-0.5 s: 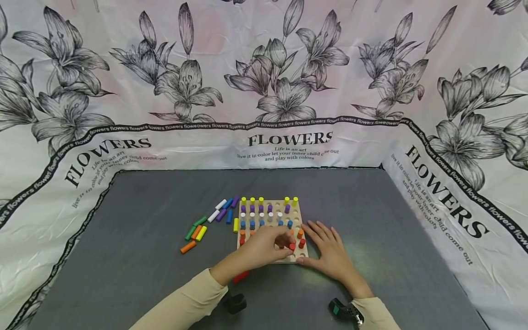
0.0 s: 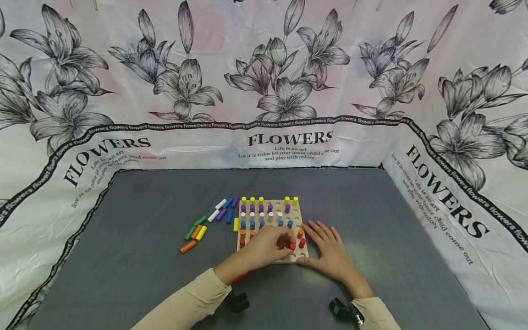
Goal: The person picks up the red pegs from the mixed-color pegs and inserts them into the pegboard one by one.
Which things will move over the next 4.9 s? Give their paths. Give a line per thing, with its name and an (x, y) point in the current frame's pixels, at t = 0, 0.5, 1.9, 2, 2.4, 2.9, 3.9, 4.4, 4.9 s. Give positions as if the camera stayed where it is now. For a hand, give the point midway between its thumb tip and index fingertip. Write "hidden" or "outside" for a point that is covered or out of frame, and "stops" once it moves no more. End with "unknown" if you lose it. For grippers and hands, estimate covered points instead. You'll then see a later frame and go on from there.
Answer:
left hand: (297, 247) (298, 249) (299, 251) (300, 251) (300, 253) (300, 252) (283, 245) (271, 263) (252, 270)

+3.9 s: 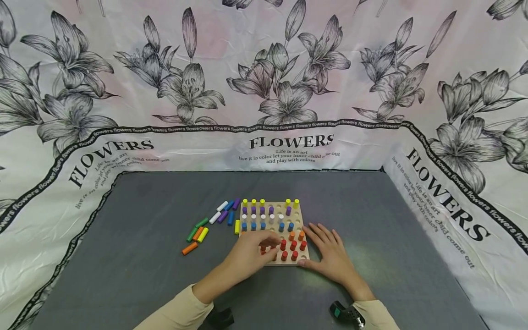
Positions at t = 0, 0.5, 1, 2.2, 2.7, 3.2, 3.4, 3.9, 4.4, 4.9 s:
red peg: hidden hidden (246, 275) (249, 276) (263, 273) (280, 267) (287, 263) (299, 257) (304, 254) (305, 253)
left hand: (284, 246) (272, 264) (253, 272) (259, 277) (272, 273) (288, 267) (295, 263) (306, 257) (310, 254) (311, 253)

